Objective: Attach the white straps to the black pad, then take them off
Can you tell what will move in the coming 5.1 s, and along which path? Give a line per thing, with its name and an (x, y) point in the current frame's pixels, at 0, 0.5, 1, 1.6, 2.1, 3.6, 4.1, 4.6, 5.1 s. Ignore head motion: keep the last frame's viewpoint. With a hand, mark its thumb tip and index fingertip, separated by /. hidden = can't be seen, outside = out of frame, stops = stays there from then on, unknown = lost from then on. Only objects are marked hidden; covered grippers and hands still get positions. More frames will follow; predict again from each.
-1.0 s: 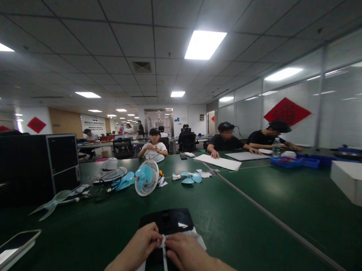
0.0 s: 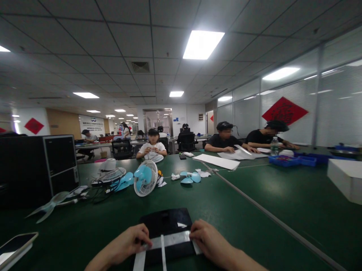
black pad: (168, 232) (168, 232) (168, 232) (168, 232) (164, 232) (267, 222) (271, 225) stops
white straps: (163, 241) (163, 240) (163, 241) (253, 214) stops
left hand: (143, 250)/(153, 251) (137, 253)/(147, 248) (137, 254)/(145, 247) (135, 225)/(133, 229) (125, 224)/(124, 227) stops
right hand: (196, 239)/(190, 246) (198, 240)/(192, 246) (198, 240)/(192, 243) (195, 222)/(192, 224) (169, 219)/(165, 212) (271, 206)/(270, 210) (271, 215)/(280, 225) (275, 234)/(281, 238) (278, 236)/(282, 235)

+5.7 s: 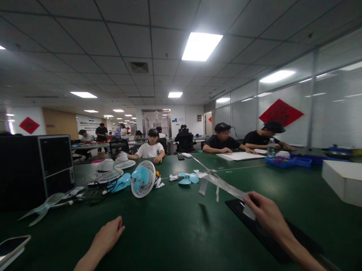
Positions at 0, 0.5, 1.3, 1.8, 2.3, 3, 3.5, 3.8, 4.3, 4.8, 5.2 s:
black pad: (266, 235) (266, 235) (266, 228) (264, 227) (231, 232) (167, 243) (168, 241) (167, 241) stops
white straps: (223, 185) (215, 197) (209, 200) (209, 200) (209, 200) (209, 200) (209, 200) (209, 200) (210, 200) (214, 200) (199, 180)
left hand: (123, 227)/(122, 230) (123, 227)/(121, 230) (123, 227)/(122, 230) (123, 227)/(122, 231) (123, 226)/(122, 230) (129, 223)/(127, 226) (146, 242)/(147, 220) (148, 243)/(148, 220) (144, 243)/(145, 220) (144, 242)/(145, 220) (143, 233)/(143, 216)
right hand: (244, 196)/(242, 200) (222, 201)/(220, 203) (261, 204)/(265, 210) (268, 209)/(267, 211) unknown

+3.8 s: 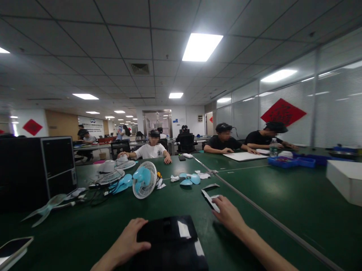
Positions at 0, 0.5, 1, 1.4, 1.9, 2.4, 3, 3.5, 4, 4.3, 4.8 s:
white straps: (210, 199) (212, 202) (216, 202) (201, 181) (163, 224) (164, 250) stops
left hand: (149, 244)/(149, 221) (146, 245)/(147, 221) (145, 244)/(146, 221) (145, 235)/(145, 217) (142, 217)/(144, 231) (149, 253)/(139, 259) (150, 253)/(136, 259) (146, 255)/(137, 260) (146, 255)/(148, 253) (156, 253)/(165, 258) (153, 255)/(163, 262)
right hand: (213, 209)/(211, 204) (220, 216)/(220, 210) (228, 204)/(224, 206) (219, 192)/(216, 190) (194, 224)/(190, 223) (197, 246)/(192, 243) (195, 244)/(191, 242) (193, 244)/(190, 241) (194, 246)/(190, 240) (193, 246)/(190, 240) (172, 265)/(163, 264)

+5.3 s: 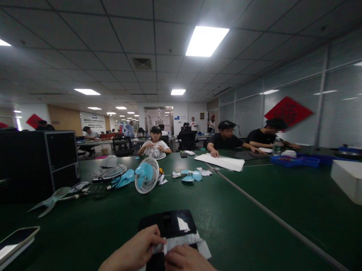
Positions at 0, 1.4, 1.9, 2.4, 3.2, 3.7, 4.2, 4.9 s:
black pad: (169, 233) (169, 233) (169, 233) (169, 233) (169, 233) (169, 233) (173, 227) (257, 212)
left hand: (154, 247)/(165, 254) (141, 254)/(150, 250) (137, 256)/(147, 251) (133, 250)/(137, 245) (118, 217)/(115, 222) stops
right hand: outside/(167, 266) (200, 242)/(194, 247) (200, 241)/(192, 243) (199, 242)/(193, 241) (184, 218)/(180, 215) (168, 223)/(165, 216) (175, 212)/(172, 208) (255, 200)/(254, 202)

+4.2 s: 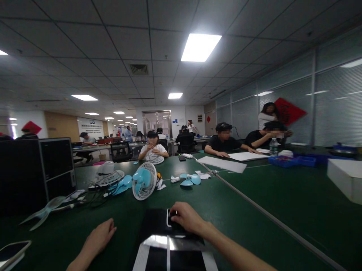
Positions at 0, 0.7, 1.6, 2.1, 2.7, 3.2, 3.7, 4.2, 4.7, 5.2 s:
black pad: (170, 236) (254, 216) (268, 223) (268, 223) (268, 223) (268, 223) (268, 223) (262, 221) (249, 206) (182, 237)
white straps: (169, 242) (169, 242) (169, 242) (251, 214) (221, 188) (211, 196) (205, 204) stops
left hand: (115, 227)/(112, 232) (115, 227)/(113, 233) (115, 228)/(113, 232) (115, 227)/(113, 233) (115, 228)/(114, 231) (115, 227)/(114, 232) (115, 228)/(114, 232) (116, 228)/(114, 232) (115, 228)/(115, 230) (124, 220)/(124, 225)
right hand: (173, 219)/(170, 215) (254, 203)/(253, 205) (275, 231)/(282, 239) (273, 230)/(269, 230) (242, 204)/(238, 205) (224, 202)/(219, 203) (220, 212)/(220, 210) (260, 206)/(261, 208) (256, 191)/(257, 191) (180, 216)/(180, 213)

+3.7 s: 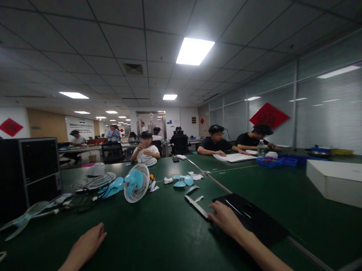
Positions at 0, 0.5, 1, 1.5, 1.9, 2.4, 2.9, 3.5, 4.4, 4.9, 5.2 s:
black pad: (250, 219) (249, 218) (237, 204) (172, 237) (153, 244) (154, 246) (156, 245) (156, 245) stops
white straps: (197, 206) (197, 206) (197, 206) (197, 206) (197, 206) (197, 206) (198, 206) (202, 207) (154, 207) (143, 218) (145, 243)
left hand: (105, 232)/(103, 237) (105, 232)/(103, 237) (105, 233)/(104, 235) (115, 224)/(114, 229) (130, 231)/(130, 225) (137, 248)/(136, 224) (135, 247)/(136, 225) (135, 248)/(135, 225) (124, 209)/(131, 205) (134, 221)/(131, 232) (135, 246)/(125, 257)
right hand: (211, 211)/(211, 210) (248, 204)/(249, 206) (244, 190)/(245, 190) (173, 217)/(172, 214) (154, 227)/(153, 223) (188, 215)/(185, 208) (211, 221)/(210, 216) (217, 211)/(215, 215) (190, 214)/(189, 218) (182, 220)/(180, 222) (186, 239)/(187, 241)

